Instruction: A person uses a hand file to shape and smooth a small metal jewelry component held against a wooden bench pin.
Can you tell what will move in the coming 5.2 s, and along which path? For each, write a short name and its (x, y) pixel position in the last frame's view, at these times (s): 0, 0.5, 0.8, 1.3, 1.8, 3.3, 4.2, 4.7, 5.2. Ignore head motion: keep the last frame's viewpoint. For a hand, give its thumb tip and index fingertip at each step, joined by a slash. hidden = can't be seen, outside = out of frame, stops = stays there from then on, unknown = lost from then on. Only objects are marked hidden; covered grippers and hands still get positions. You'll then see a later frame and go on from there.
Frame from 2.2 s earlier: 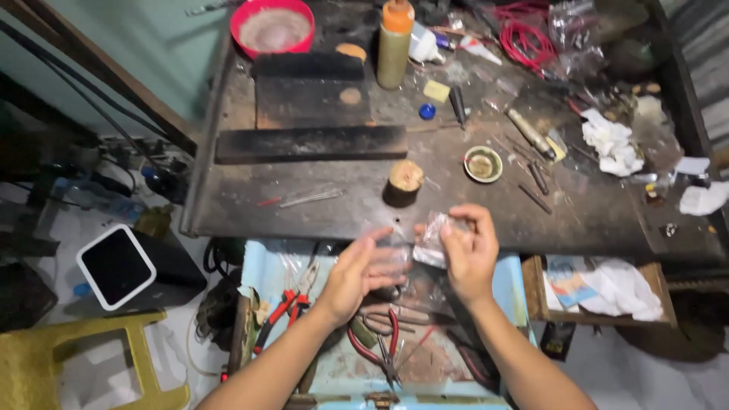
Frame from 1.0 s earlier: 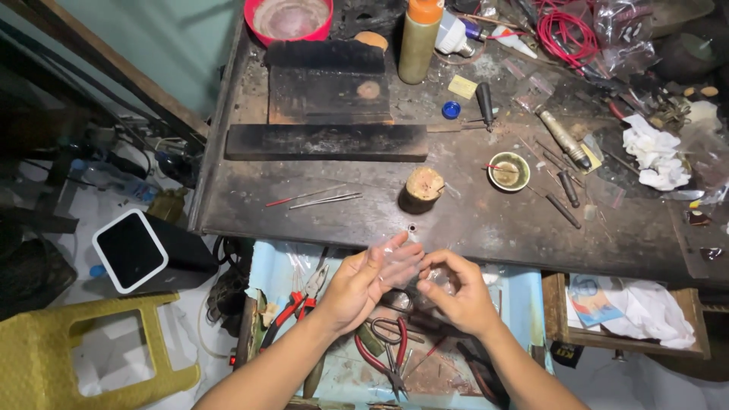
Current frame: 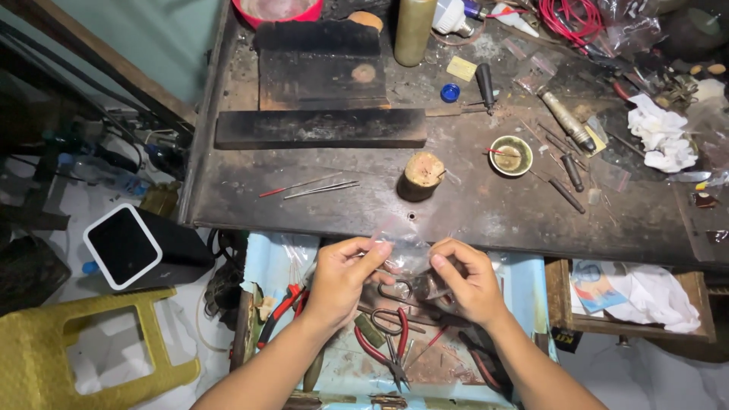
clear zip bag: (403, 253) (405, 256) (406, 258) (405, 255) (402, 251) (378, 225) (383, 227) (372, 222) (391, 246)
crumpled clear plastic bag: (431, 287) (434, 305) (433, 306) (431, 303) (426, 299) (420, 284) (426, 278) (425, 289) (425, 306)
left hand: (389, 245)/(389, 248) (389, 252)/(393, 249) (389, 254)/(395, 249) (384, 250)/(389, 251) (391, 253)/(386, 250) (361, 233)/(370, 210) (362, 232)/(378, 213) (367, 237)/(376, 207) (378, 240)/(401, 234)
right hand: (435, 254)/(431, 268) (419, 283)/(420, 287) (421, 282)/(424, 288) (418, 280)/(426, 289) (410, 275)/(417, 285) (411, 271)/(408, 260) (427, 262)/(425, 239) (413, 275)/(409, 253) (414, 283)/(416, 266)

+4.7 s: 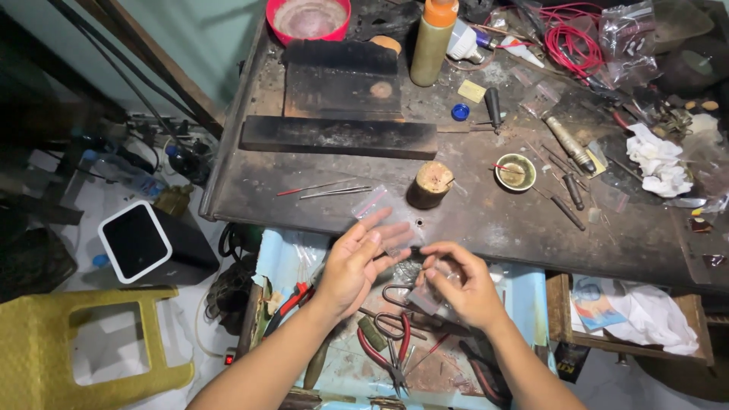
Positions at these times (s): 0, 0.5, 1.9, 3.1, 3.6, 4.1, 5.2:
clear zip bag: (384, 222) (401, 245) (431, 254) (445, 236) (443, 225) (450, 227) (454, 223)
crumpled clear plastic bag: (428, 294) (428, 311) (439, 306) stops
left hand: (379, 235)/(388, 209) (389, 238)/(410, 235) (414, 260)/(414, 261) (421, 244)/(422, 240) (419, 229)/(421, 222) (425, 223)/(428, 225) (436, 218)/(435, 225)
right hand: (419, 275)/(416, 253) (421, 282)/(422, 266) (454, 244)/(447, 240) (484, 232)/(473, 232) (494, 230)/(490, 210) (481, 230)/(492, 209) (490, 231)/(492, 212)

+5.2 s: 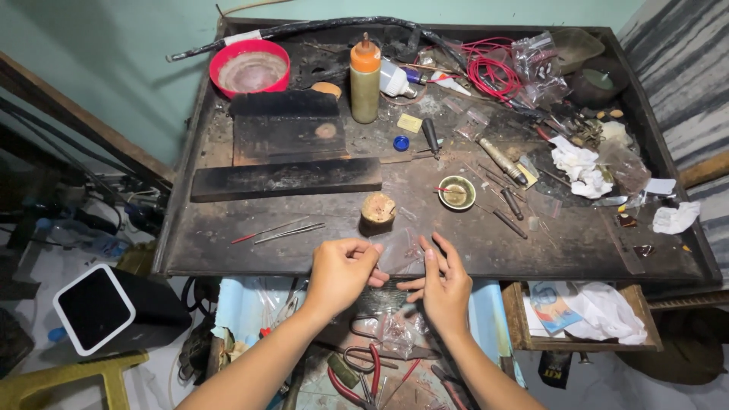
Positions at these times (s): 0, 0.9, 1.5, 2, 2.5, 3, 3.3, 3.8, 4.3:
clear zip bag: (398, 251) (407, 249) (408, 245) (400, 250) (379, 269) (371, 265) (379, 338) (396, 401) (396, 401)
left hand: (380, 247)/(382, 254) (393, 239)/(397, 249) (403, 229)/(404, 242) (384, 240)/(386, 252) (351, 278)/(358, 274) (342, 280)/(346, 276) (353, 326)/(355, 330) (364, 309)/(375, 308) (361, 307)/(370, 305)
right hand: (434, 253)/(435, 234) (439, 254)/(432, 233) (440, 254)/(434, 233) (441, 254)/(433, 231) (438, 256)/(436, 230) (439, 257)/(428, 238) (454, 260)/(431, 249) (454, 258)/(434, 249) (442, 260)/(434, 255)

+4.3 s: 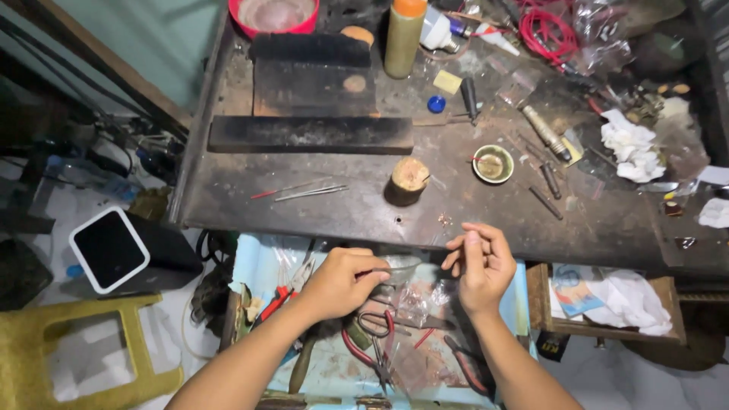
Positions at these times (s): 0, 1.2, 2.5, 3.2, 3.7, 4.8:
clear zip bag: (412, 367) (410, 368) (445, 336) (436, 334) stops
flat metal hand file: (377, 323) (377, 323) (361, 328) (381, 231) (377, 227) (362, 230)
thin red-handled metal tool: (418, 344) hidden hidden (485, 331) (467, 320) (389, 263)
left hand: (384, 274)/(394, 273) (331, 227)/(333, 231) (331, 320)/(341, 318) (370, 267)/(374, 266) (373, 264)/(377, 264) (378, 266)/(383, 258)
right hand: (475, 233)/(465, 228) (405, 363)/(401, 351) (440, 319)/(449, 325) (499, 316)/(494, 311) (480, 340)/(478, 328) (393, 270)/(392, 272)

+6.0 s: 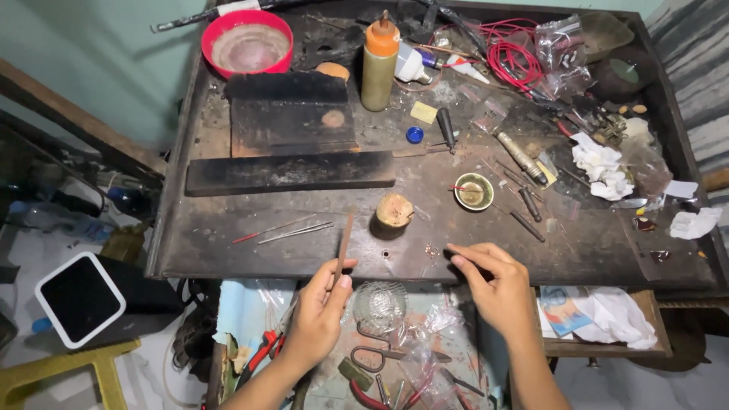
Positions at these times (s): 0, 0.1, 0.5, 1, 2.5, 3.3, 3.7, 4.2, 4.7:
flat metal hand file: (344, 248) (345, 248) (353, 255) (363, 257) (366, 224) (366, 226) (364, 215) (369, 213) (363, 219)
thin red-handled metal tool: (473, 265) (471, 269) (477, 274) (479, 274) (423, 251) (421, 252) (417, 253) (417, 254) (423, 254)
tiny metal jewelry piece: hidden hidden (438, 252) (437, 251) (390, 233) (390, 236) (388, 243) stops
left hand: (346, 278)/(358, 264) (346, 279)/(359, 266) (354, 285)/(365, 272) (361, 289)/(370, 278) (383, 236)/(385, 230) (378, 236)/(384, 234) (378, 237)/(386, 241) (381, 238)/(388, 242) (381, 245)/(386, 242)
right hand: (457, 259)/(449, 248) (452, 264)/(445, 251) (450, 262)/(442, 254) (451, 261)/(442, 252) (395, 244)/(393, 232) (397, 248)/(394, 234) (395, 249)/(395, 244) (393, 250)/(394, 247) (399, 245)/(401, 241)

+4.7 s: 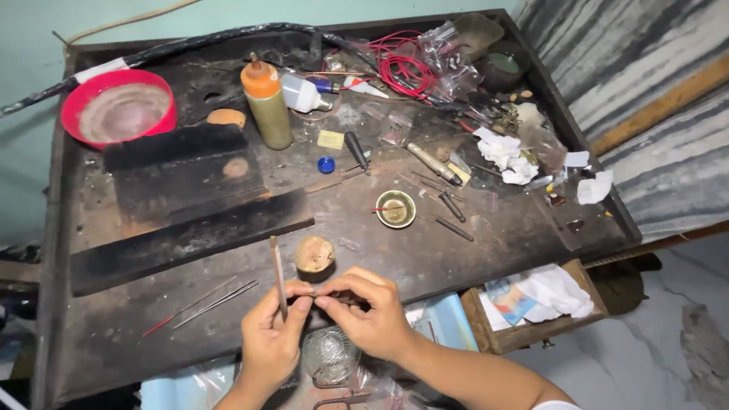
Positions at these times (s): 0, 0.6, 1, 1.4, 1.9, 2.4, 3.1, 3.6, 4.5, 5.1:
flat metal hand file: (279, 277) (286, 280) (288, 277) (290, 283) (297, 290) (299, 268) (318, 297) (318, 272) (319, 260) (314, 269)
thin red-handled metal tool: (345, 301) (347, 300) (346, 300) (347, 302) (351, 306) (363, 280) (366, 265) stops
tiny metal jewelry piece: (313, 295) (312, 299) (315, 298) (315, 301) (320, 304) (324, 275) (325, 262) stops
left hand: (304, 299)/(310, 293) (306, 301)/(316, 295) (307, 302)/(317, 296) (307, 306)/(317, 298) (314, 312)/(320, 301) (298, 322)/(296, 281) (314, 338)/(315, 304) (314, 311)/(317, 282) (316, 296)/(320, 269) (311, 311)/(314, 282)
right hand: (318, 299)/(319, 293) (317, 302)/(320, 300) (320, 302)/(325, 301) (318, 302)/(323, 303) (321, 303)/(330, 306) (326, 275)/(343, 286) (334, 261)/(347, 273) stops

